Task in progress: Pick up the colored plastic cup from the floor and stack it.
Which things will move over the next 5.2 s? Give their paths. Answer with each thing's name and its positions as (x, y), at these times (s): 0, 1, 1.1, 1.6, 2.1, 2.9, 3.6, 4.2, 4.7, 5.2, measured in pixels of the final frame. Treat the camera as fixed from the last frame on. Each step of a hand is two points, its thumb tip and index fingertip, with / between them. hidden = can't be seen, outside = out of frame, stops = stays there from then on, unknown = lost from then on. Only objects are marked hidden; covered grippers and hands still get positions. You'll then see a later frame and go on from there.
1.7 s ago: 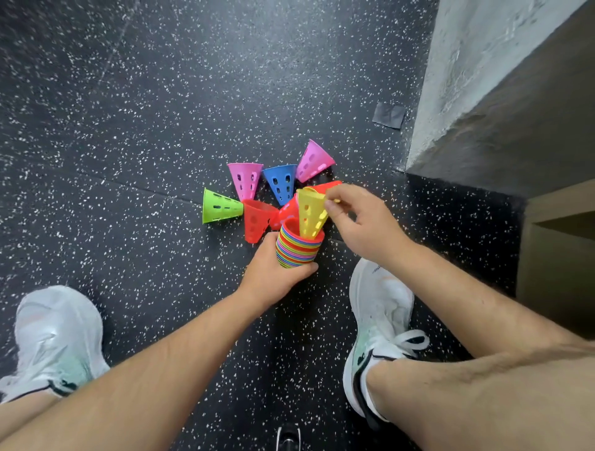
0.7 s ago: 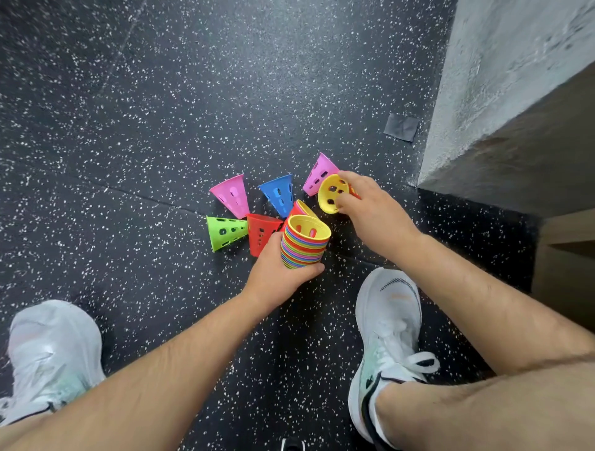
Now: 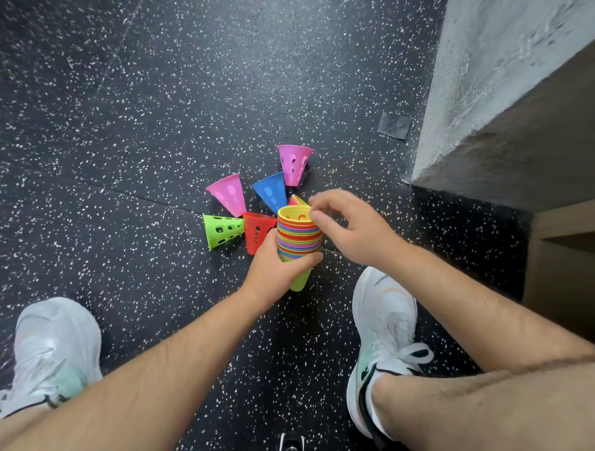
multicolored cup stack with green tip: (299, 244) (263, 269) (264, 268) (252, 268) (245, 264) (242, 262) (177, 277) (195, 262) (200, 235) (198, 232)
nested red and yellow cups: (298, 217) (263, 246) (252, 246) hidden hidden hidden hidden hidden hidden hidden
nested red and yellow cups: (297, 201) (276, 211) (268, 222) (253, 242) (244, 237) hidden hidden hidden hidden hidden
red plastic cup: (258, 231) (258, 231) (258, 231) (258, 231) (255, 224) (235, 228) (168, 251) (189, 237) hidden hidden
green plastic cup: (221, 230) (221, 230) (221, 230) (221, 230) (221, 230) (221, 230) (221, 230) (208, 203) (200, 213) (205, 212)
left hand: (322, 258)/(300, 232) (284, 287)/(263, 265) (284, 287)/(264, 264) (274, 287)/(251, 266) (264, 283)/(243, 262) (261, 279)/(240, 259) (198, 292)/(182, 275) (216, 280)/(197, 263) (224, 255)/(195, 227) (219, 252)/(192, 228)
right hand: (315, 213)/(312, 212) (297, 202)/(291, 196) (289, 209)/(284, 203) (276, 225)/(267, 215) (273, 228)/(270, 226) (255, 222)/(247, 219) (219, 232)/(196, 226) (215, 193)/(208, 190) (206, 215)/(198, 205) (233, 184)/(230, 177)

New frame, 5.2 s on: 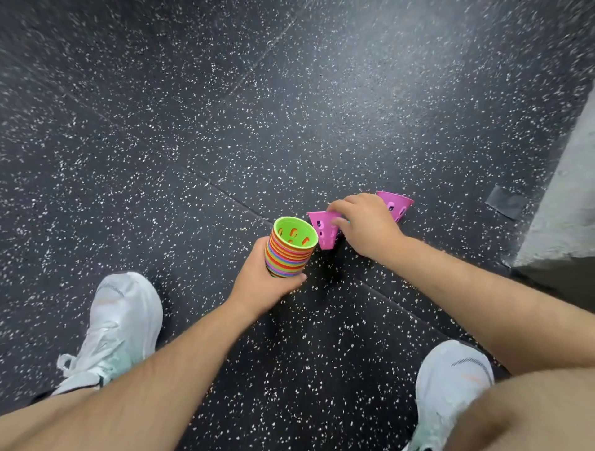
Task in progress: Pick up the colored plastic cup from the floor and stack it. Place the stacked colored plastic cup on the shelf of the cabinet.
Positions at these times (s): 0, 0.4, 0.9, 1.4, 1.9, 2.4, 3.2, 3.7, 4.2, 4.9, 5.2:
multicolored cup stack with green tip: (288, 253) (307, 244) (337, 244) (334, 245) (351, 246) (374, 250) (357, 235) (393, 223) hidden hidden hidden
green plastic cup: (295, 233) (309, 225) hidden hidden hidden hidden hidden hidden hidden hidden hidden
pink plastic cup: (324, 228) (341, 183) (335, 222) (331, 224) (347, 222) hidden hidden hidden hidden hidden hidden
blue plastic cup: (362, 234) (362, 234) (362, 234) (368, 242) (389, 201) (370, 226) (356, 214) hidden hidden hidden hidden
pink plastic cup: (396, 205) (396, 205) (396, 205) (396, 205) (396, 205) (396, 205) (402, 178) (394, 201) hidden hidden hidden
left hand: (303, 280)/(284, 247) (319, 273)/(302, 241) (337, 273)/(322, 240) (342, 276)/(321, 243) (355, 276)/(335, 242) (368, 279)/(354, 245) (361, 267)/(339, 236) (396, 260)/(378, 225) outside unknown
right hand: (333, 217)/(330, 209) (368, 189)/(362, 184) (376, 229)/(371, 205) (380, 241)/(373, 231) (415, 203)/(409, 193) (423, 227)/(420, 205) (431, 180)/(424, 179) (403, 237)/(409, 196) unknown

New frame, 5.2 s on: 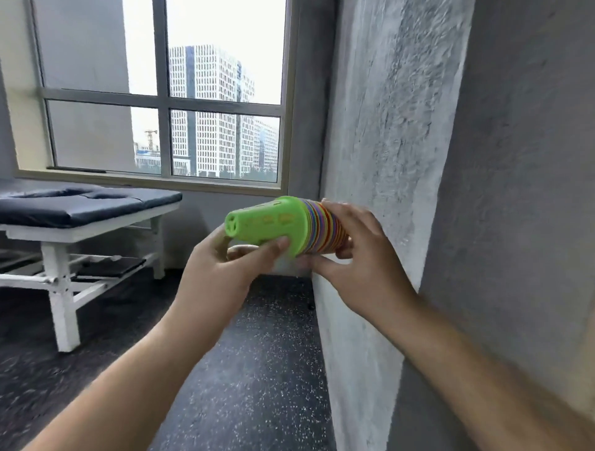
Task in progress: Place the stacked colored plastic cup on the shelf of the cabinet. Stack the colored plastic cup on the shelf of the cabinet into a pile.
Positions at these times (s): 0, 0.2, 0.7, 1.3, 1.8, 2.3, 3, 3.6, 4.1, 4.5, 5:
multicolored cup stack with green tip: (293, 226) (242, 206) outside outside outside outside outside stops
left hand: (294, 249)/(276, 230) (226, 208)/(224, 211) outside outside outside outside unknown
right hand: (299, 259)/(320, 202) (251, 228)/(266, 178) outside outside outside outside unknown

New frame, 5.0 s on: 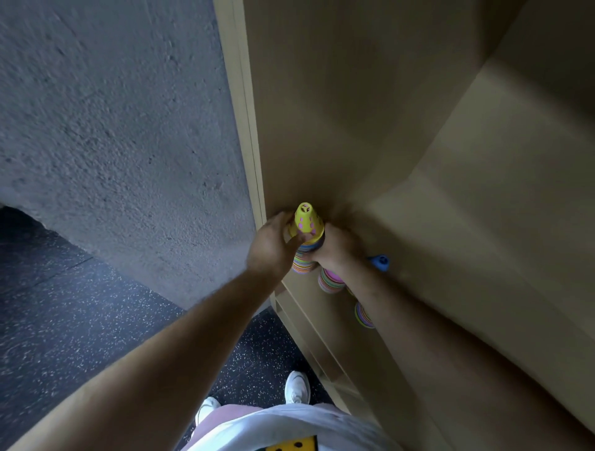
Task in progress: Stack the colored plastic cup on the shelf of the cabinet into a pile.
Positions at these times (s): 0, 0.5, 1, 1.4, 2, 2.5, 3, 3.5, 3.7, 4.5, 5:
multicolored cup stack with yellow tip: (308, 229) (325, 248) stops
multicolored cup stack with pink tip: (331, 279) (331, 279) (344, 276) (324, 278) (313, 282) (341, 208) (319, 184) (320, 194) (330, 211) stops
multicolored cup stack with green tip: (363, 316) (363, 316) (363, 316) (363, 316) (363, 316) (363, 316) (363, 316) (363, 316) (368, 317) (385, 318) (367, 310)
left hand: (310, 235)/(298, 221) (332, 259)/(324, 244) (343, 282)/(350, 257) (318, 287)/(321, 269) (304, 285)/(301, 267) (349, 190)/(338, 166) (316, 176)/(315, 150) (308, 205)/(313, 160) (332, 240)/(333, 207) (379, 316)/(396, 294) (359, 312)/(363, 300)
right hand: (296, 255)/(313, 238) (338, 283)/(353, 260) (333, 305)/(348, 284) (322, 310)/(347, 288) (320, 310)/(336, 283) (318, 250)/(339, 232) (304, 235)/(318, 217) (312, 239)/(334, 210) (336, 252)/(356, 223) (384, 341)/(398, 318) (368, 335)/(387, 312)

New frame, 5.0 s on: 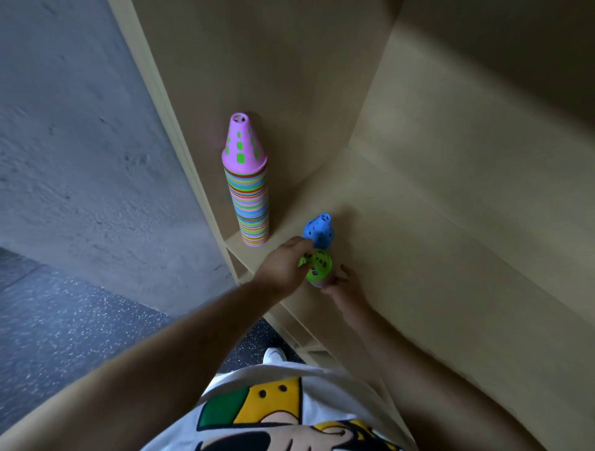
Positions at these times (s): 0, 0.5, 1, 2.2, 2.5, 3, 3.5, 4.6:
multicolored cup stack with green tip: (318, 267) (311, 133) (232, 22) (248, 97) stops
multicolored cup stack with blue tip: (318, 232) (318, 232) (318, 232) (323, 229) (324, 240) (302, 244) (326, 163) outside
left hand: (308, 267)/(311, 256) (325, 113)/(324, 81) (236, 17)/outside (324, 236)/(326, 203) (319, 241)/(330, 222) (287, 252)/(290, 236) (324, 162)/(312, 122) (251, 1)/outside
right hand: (322, 290)/(338, 268) (292, 208)/(311, 179) (240, 135)/(258, 98) (314, 245)/(325, 232) (327, 255)/(346, 237) (305, 269)/(311, 258) (318, 202)/(341, 166) (234, 84)/(259, 62)

